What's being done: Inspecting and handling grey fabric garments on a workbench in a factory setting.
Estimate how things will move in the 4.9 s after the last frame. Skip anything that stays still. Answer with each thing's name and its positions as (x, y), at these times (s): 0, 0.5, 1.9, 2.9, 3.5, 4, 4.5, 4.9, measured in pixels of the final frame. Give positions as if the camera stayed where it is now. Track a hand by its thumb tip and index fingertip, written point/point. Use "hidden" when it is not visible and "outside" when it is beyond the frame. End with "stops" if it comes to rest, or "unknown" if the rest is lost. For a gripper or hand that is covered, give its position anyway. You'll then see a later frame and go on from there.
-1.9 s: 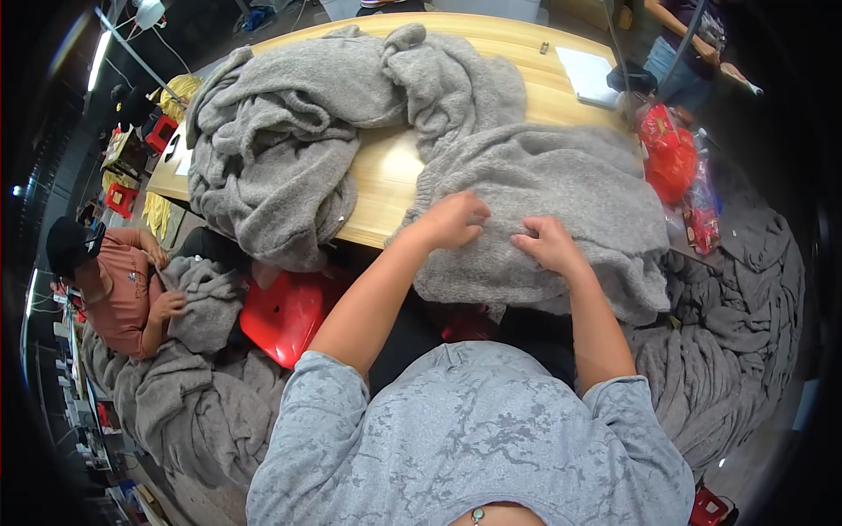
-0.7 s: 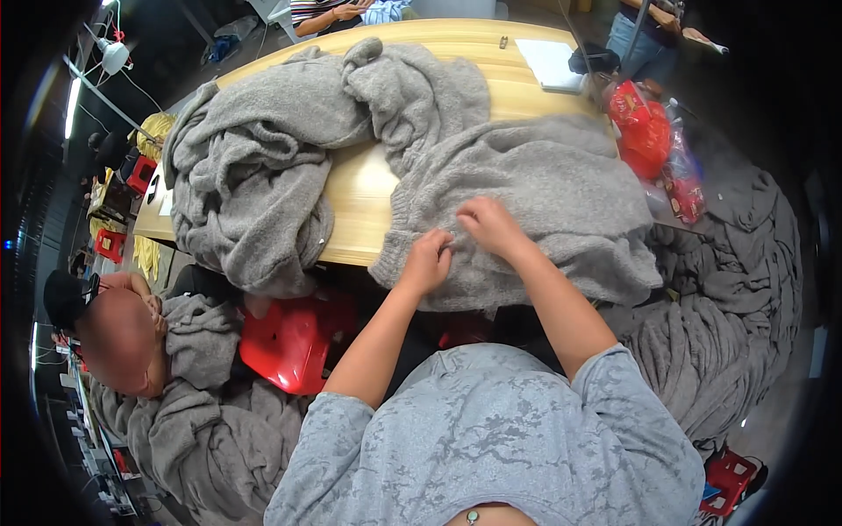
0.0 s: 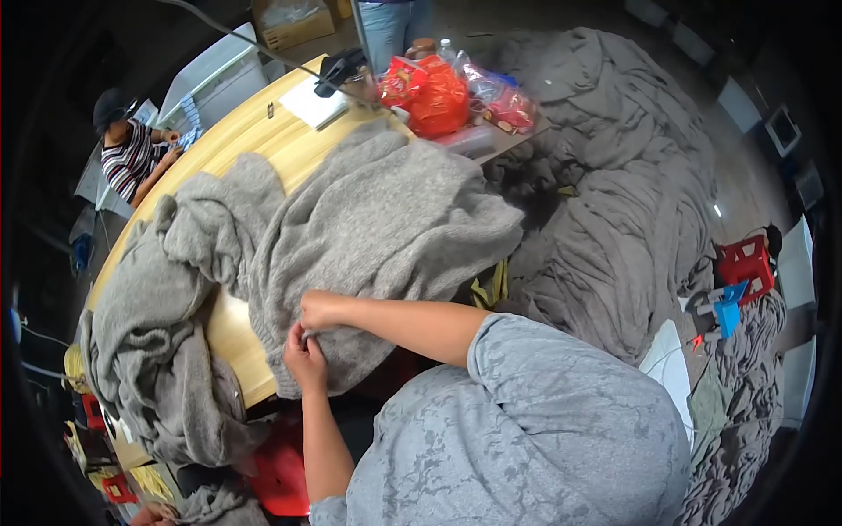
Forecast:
grey knit cardigan: (375, 250) (379, 246) (366, 248) (350, 258) (362, 243) (353, 253) stops
left hand: (305, 338)/(303, 330) (306, 333)/(309, 330) (304, 331)/(309, 328) (337, 306)/(332, 298) (339, 308)/(338, 315) (345, 321)/(341, 321) (350, 324)/(345, 318) (344, 320)/(338, 308)
right hand: (305, 324)/(316, 321) (312, 329)/(311, 322) (308, 319)/(309, 316) (358, 297)/(361, 288) (347, 309)/(351, 301) (353, 310)/(354, 303) (352, 301)/(355, 297) (341, 305)/(351, 305)

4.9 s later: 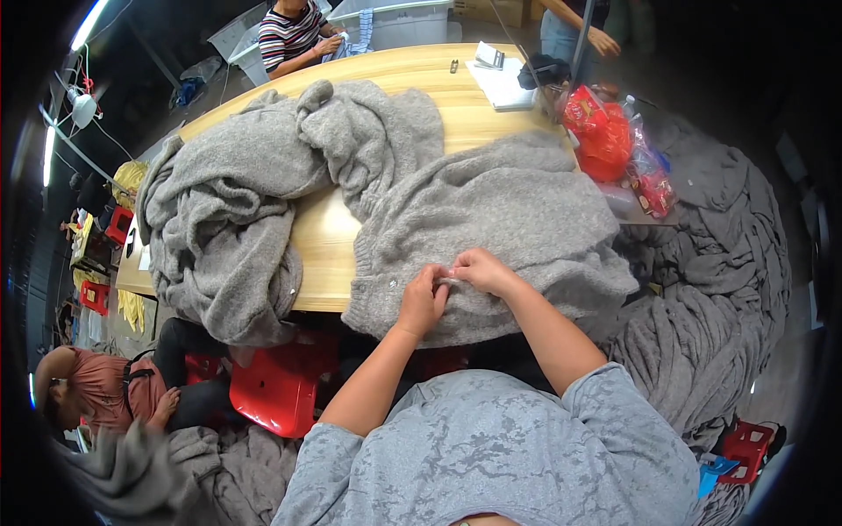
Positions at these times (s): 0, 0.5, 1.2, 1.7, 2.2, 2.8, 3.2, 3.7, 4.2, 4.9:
grey knit cardigan: (489, 237) (490, 235) (489, 234) (488, 233) (486, 233) (484, 230) (484, 231) (484, 235) (483, 233) (304, 384)
left hand: (444, 286)/(445, 273) (448, 283)/(446, 279) (446, 283)/(446, 278) (440, 278)/(439, 275) (439, 280)/(441, 279) (437, 281)/(438, 284) (439, 273)/(438, 278) (439, 276)/(437, 278) (369, 275)/(352, 257) (186, 373)/(185, 336)
right hand: (450, 271)/(457, 277) (454, 281)/(458, 274) (454, 278)/(456, 275) (453, 269)/(457, 269) (452, 273)/(452, 268) (452, 271)/(451, 270) (447, 267)/(451, 266) (442, 287)/(446, 273) (449, 262)/(455, 257) (323, 441)/(308, 428)

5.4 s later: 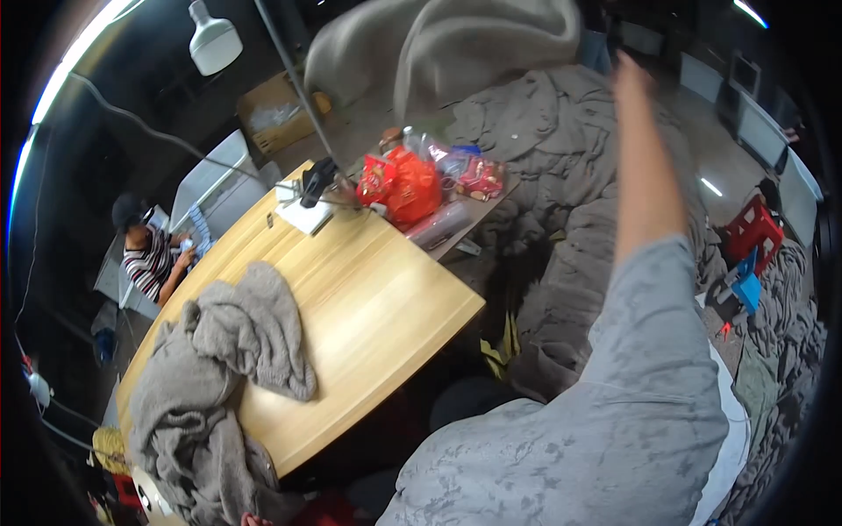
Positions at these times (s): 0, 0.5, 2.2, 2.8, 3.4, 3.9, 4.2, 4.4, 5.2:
grey knit cardigan: (441, 46) (560, 39) hidden hidden hidden hidden hidden hidden hidden
grey knit cardigan: (257, 326) (257, 326) (333, 353) (337, 278) (312, 271) (345, 359) (348, 390) (360, 378) (366, 351)
left hand: (250, 518)/(248, 513) (267, 432)/(267, 429) (250, 363)/(241, 343) (154, 323)/(161, 313) (105, 343)/(108, 318) (336, 451)/(327, 436) (247, 475)/(249, 476) (270, 461)/(268, 460) (312, 426)/(290, 414)
right hand: (609, 58)/(606, 63) (592, 361)/(594, 361) (254, 308)/(241, 302) (439, 99)/(425, 108) (477, 122)/(452, 112) (325, 438)/(325, 427) (425, 313)/(414, 309) (421, 253)/(411, 248) (338, 238)/(326, 238)

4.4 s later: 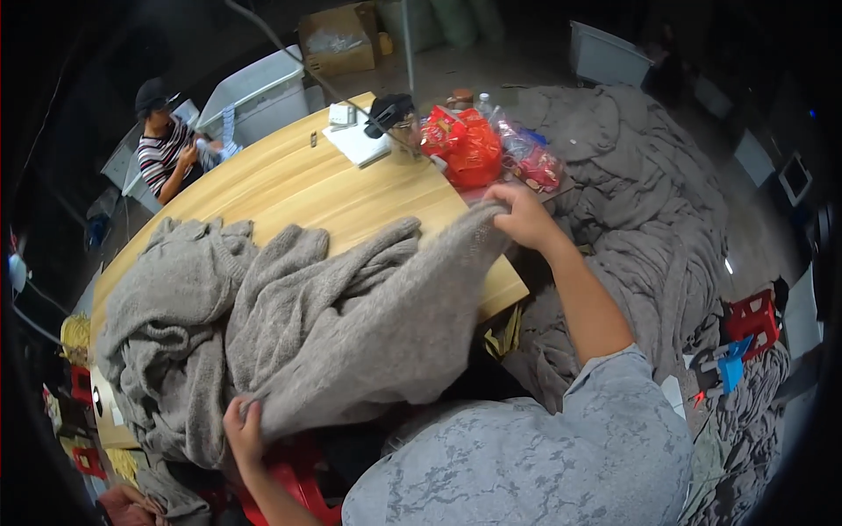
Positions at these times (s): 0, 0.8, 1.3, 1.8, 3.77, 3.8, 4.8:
grey knit cardigan: (362, 329) (362, 308) (377, 304) (384, 294) (379, 308) (380, 309) (382, 300)
left hand: (258, 405)/(255, 403) (308, 372)/(287, 353) (309, 382)/(300, 380) (319, 383)/(322, 383) (306, 380)/(307, 380) (306, 380)/(307, 380) (310, 346)/(296, 344)
right hand: (494, 224)/(484, 215) (403, 179)/(391, 175) (394, 295)/(376, 280) (325, 376)/(330, 367) (481, 230)/(485, 219) (481, 230)/(486, 220) (419, 276)/(413, 275)

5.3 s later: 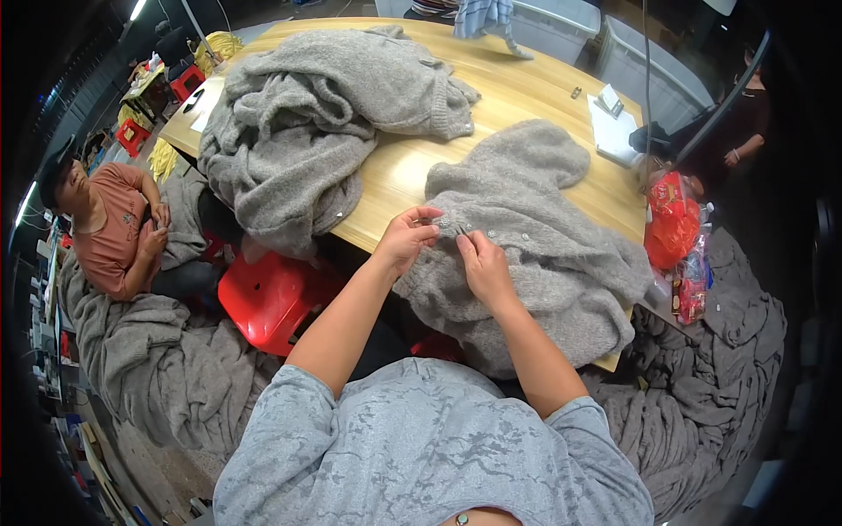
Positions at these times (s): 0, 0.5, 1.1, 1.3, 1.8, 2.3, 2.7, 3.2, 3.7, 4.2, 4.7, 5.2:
small thread snips: (464, 233) (464, 231) (461, 233) (460, 234) (472, 229) (635, 271) hidden hidden hidden hidden hidden hidden
left hand: (438, 228)/(440, 212) (441, 230)/(444, 214) (444, 233)/(448, 217) (446, 235)/(449, 220) (446, 239)/(452, 223) (435, 231)/(438, 218) (407, 240)/(402, 229) (401, 277)/(395, 264) (409, 263)/(407, 257) (419, 264)/(418, 264) (429, 245)/(433, 235) (437, 245)/(437, 232)
right hand: (463, 239)/(467, 246) (462, 234)/(469, 246) (459, 236)/(469, 245) (460, 237)/(469, 246) (470, 236)/(472, 225) (623, 267)/(620, 272) (646, 334)/(645, 333) (624, 291)/(625, 293) (653, 278)/(653, 276) (452, 224)/(451, 222) (437, 227)/(445, 232) (443, 230)/(449, 240)

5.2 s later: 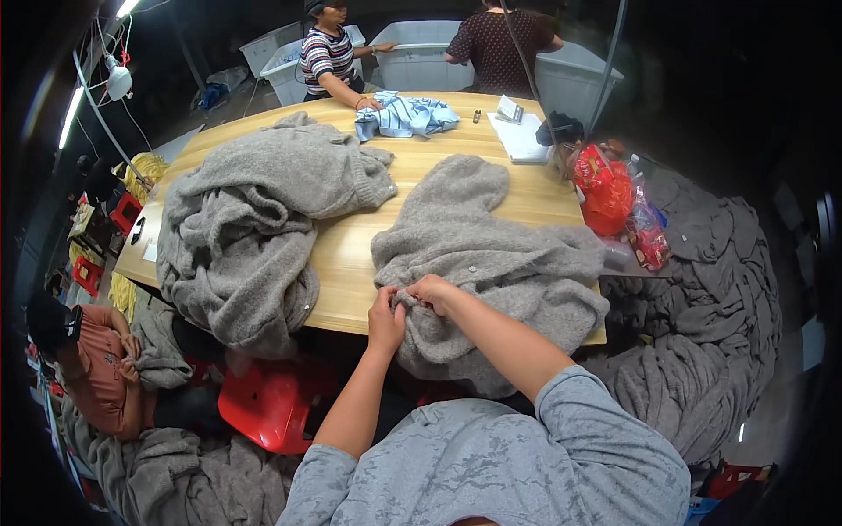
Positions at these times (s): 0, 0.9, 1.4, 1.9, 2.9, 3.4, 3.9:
left hand: (400, 304)/(396, 293) (404, 305)/(400, 305) (405, 305)/(401, 307) (402, 298)/(396, 295) (392, 295)/(389, 289) (415, 300)/(417, 292) (416, 304)/(415, 304)
right hand: (401, 289)/(409, 296) (410, 295)/(411, 294) (409, 299)/(413, 302) (408, 292)/(410, 287) (431, 300)/(432, 294) (442, 308)/(444, 300) (426, 309)/(425, 300)

